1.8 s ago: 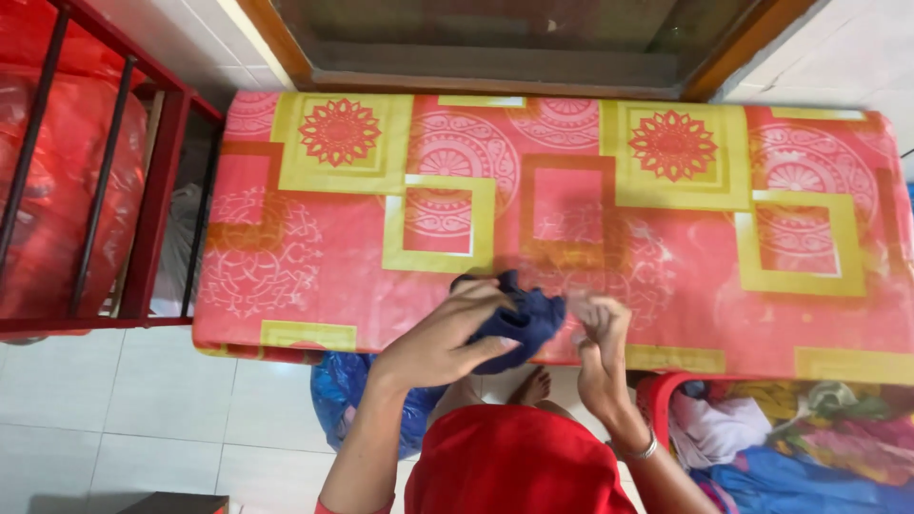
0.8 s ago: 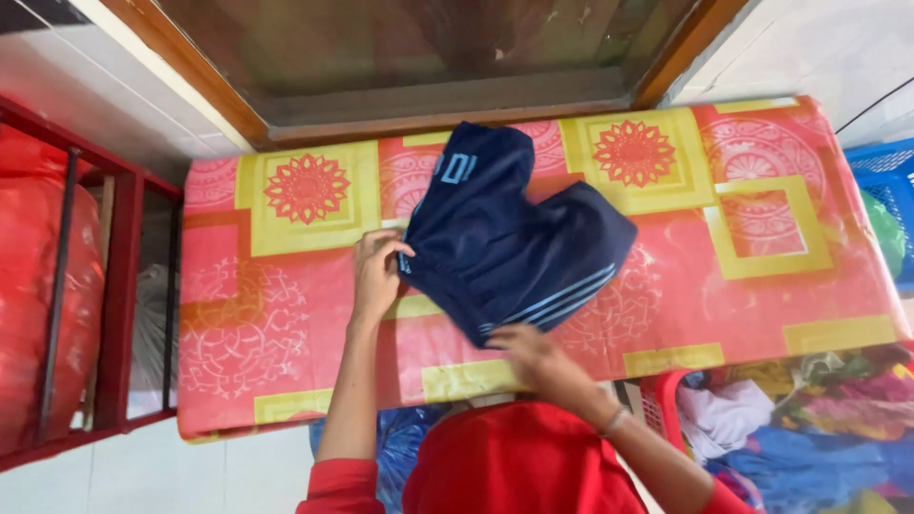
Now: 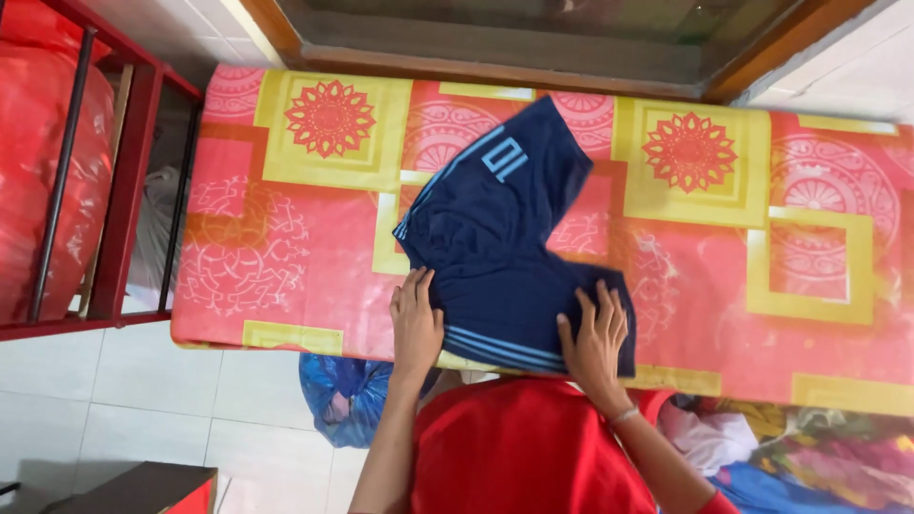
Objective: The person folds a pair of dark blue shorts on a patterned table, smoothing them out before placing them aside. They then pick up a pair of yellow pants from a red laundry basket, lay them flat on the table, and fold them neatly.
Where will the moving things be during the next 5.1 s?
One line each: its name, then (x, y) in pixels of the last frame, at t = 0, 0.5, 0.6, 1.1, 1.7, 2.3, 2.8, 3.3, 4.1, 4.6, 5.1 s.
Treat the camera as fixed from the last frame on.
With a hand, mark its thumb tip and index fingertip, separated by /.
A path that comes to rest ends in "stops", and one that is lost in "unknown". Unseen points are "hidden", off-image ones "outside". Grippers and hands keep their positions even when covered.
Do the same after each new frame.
dark blue shorts: (500, 257) (498, 266) (492, 264) (488, 266) (527, 279) (515, 278) (523, 277) (518, 262) (522, 307) (531, 324) (529, 285)
left hand: (436, 311)/(432, 270) (435, 270)/(417, 255) (427, 271)/(417, 264) (411, 275)/(390, 272) (457, 219)/(445, 194) outside (433, 212)/(425, 196) (434, 182)/(431, 170) (415, 312)/(428, 287) (422, 303)/(415, 270) (434, 250)/(427, 236)
right hand: (561, 319)/(578, 292) (540, 243)/(544, 247) (542, 243)/(551, 243) (552, 234)/(562, 224) (619, 273)/(632, 261) (581, 277)/(582, 269) (591, 185)/(598, 160) (632, 171)/(634, 158) (578, 394)/(587, 367) (664, 351)/(658, 343) (616, 247)/(628, 230)

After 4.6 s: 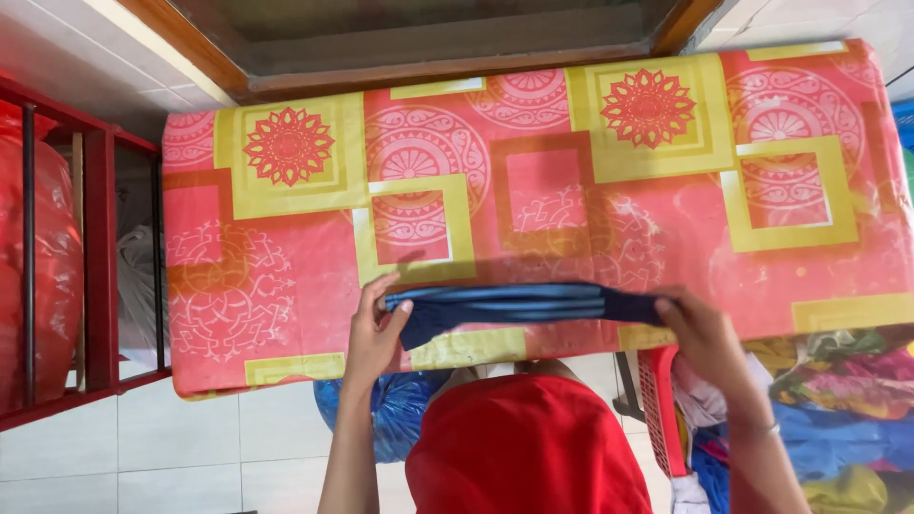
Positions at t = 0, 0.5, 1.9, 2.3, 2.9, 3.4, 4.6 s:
dark blue shorts: (521, 304) (514, 267) (505, 266) (507, 262) stops
left hand: (409, 306)/(396, 275) (413, 252)/(404, 239) (316, 492)/(318, 493) (394, 300)/(423, 314) (460, 270)/(444, 241) (467, 274)/(440, 240) (448, 265)/(440, 237)
right hand: (656, 305)/(649, 297) (592, 212)/(601, 193) (553, 257)/(557, 239) (553, 252)/(555, 233) (542, 243)/(557, 206) (558, 238)/(580, 200) (554, 234)/(574, 199)

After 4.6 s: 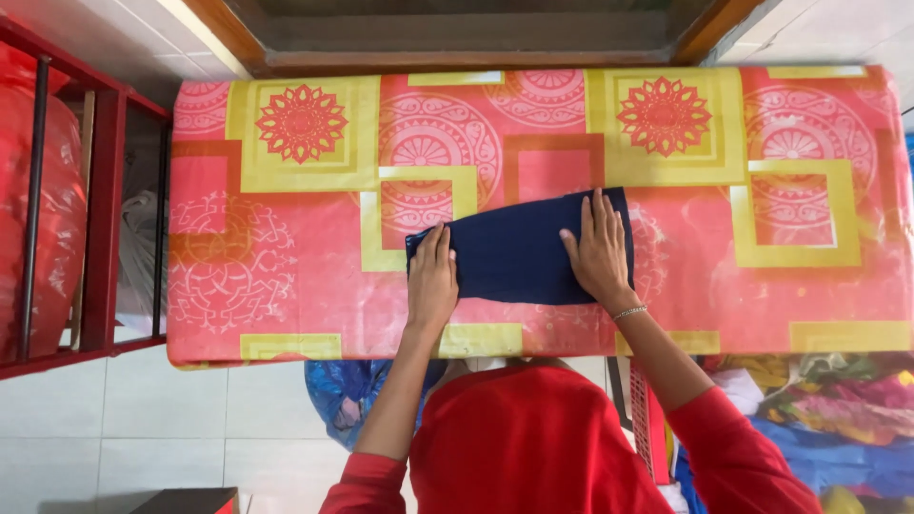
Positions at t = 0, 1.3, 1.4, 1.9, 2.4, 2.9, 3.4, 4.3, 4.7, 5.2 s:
dark blue shorts: (517, 253) (525, 203) (525, 229) (516, 243) (511, 243) (511, 243) (510, 243) (535, 251) (534, 253) (527, 252)
left hand: (453, 254)/(447, 225) (414, 253)/(424, 246) (414, 276)/(427, 264) (466, 238)/(465, 219) (479, 243)/(445, 210) (460, 240)/(437, 209) (404, 241)/(379, 217) (517, 241)/(528, 229) (528, 259)/(530, 238) (540, 242)/(534, 239)
right hand: (562, 232)/(584, 198) (631, 247)/(618, 243) (626, 278)/(608, 270) (537, 232)/(545, 201) (563, 217)/(580, 188) (570, 231)/(588, 197) (587, 250)/(602, 217) (617, 228)/(606, 219) (619, 222)/(613, 209) (598, 232)/(621, 221)

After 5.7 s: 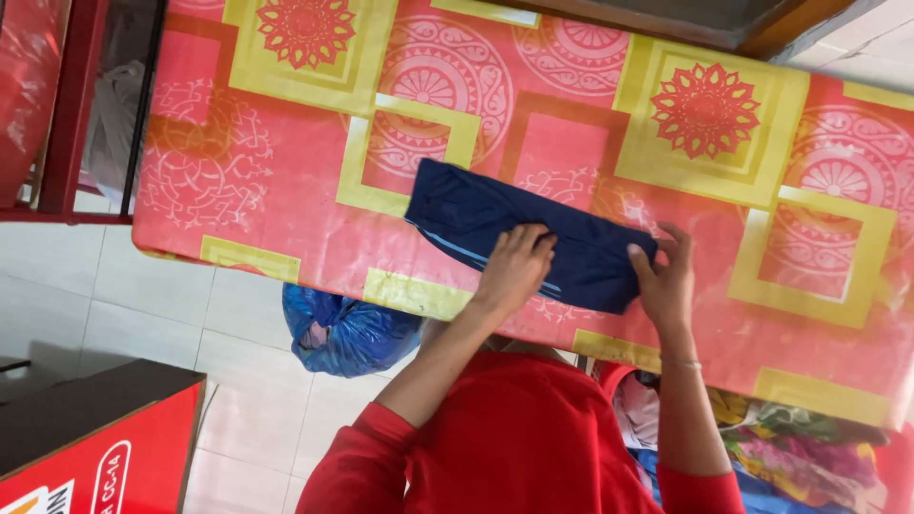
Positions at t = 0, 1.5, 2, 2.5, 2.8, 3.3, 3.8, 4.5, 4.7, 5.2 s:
dark blue shorts: (536, 237) (519, 235) (524, 233) (529, 230) (526, 238) (528, 245) (425, 191) (172, 4) (156, 1) (153, 49)
left hand: (552, 252)/(555, 239) (486, 227)/(497, 203) (470, 242)/(481, 251) (536, 245)/(549, 215) (505, 232)/(494, 192) (511, 215)/(516, 183) (403, 193)/(400, 168) (151, 290)/(123, 285) (166, 294)/(138, 285) (282, 197)/(289, 173)
right hand: (640, 248)/(671, 224) (532, 255)/(550, 224) (509, 264)/(525, 229) (532, 251)/(544, 217) (542, 250)/(549, 218) (569, 234)/(593, 207) (430, 207)/(439, 173) (180, 36)/outside (176, 38)/outside (492, 306)/(489, 286)

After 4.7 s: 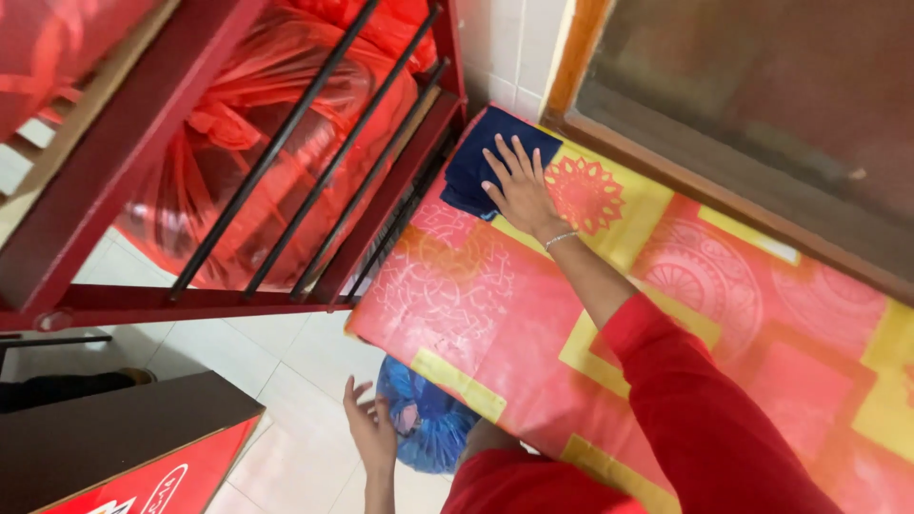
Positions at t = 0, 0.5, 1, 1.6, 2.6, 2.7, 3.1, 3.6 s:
dark blue shorts: (497, 166) (537, 163) stops
left hand: (379, 397)/(353, 377) (550, 361)/(561, 339) outside outside outside outside outside outside
right hand: (486, 188)/(487, 154) outside outside outside outside outside outside outside

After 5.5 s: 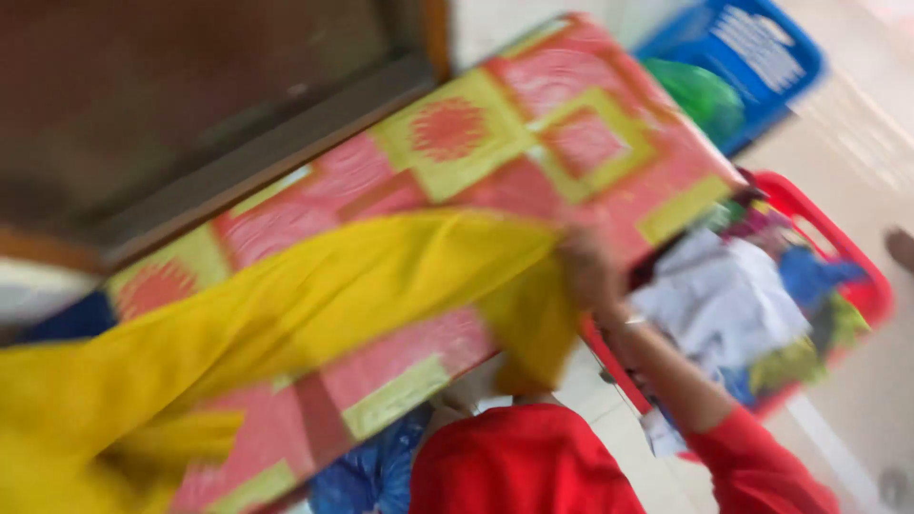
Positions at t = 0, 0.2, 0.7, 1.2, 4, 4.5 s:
yellow pants: (328, 300) (302, 272) (339, 285) (272, 303) (289, 370) (338, 284)
right hand: (585, 256)/(572, 251) (669, 146)/(660, 144) (560, 225)/(555, 225) (389, 318)/(365, 289) (414, 172)/(429, 162) outside

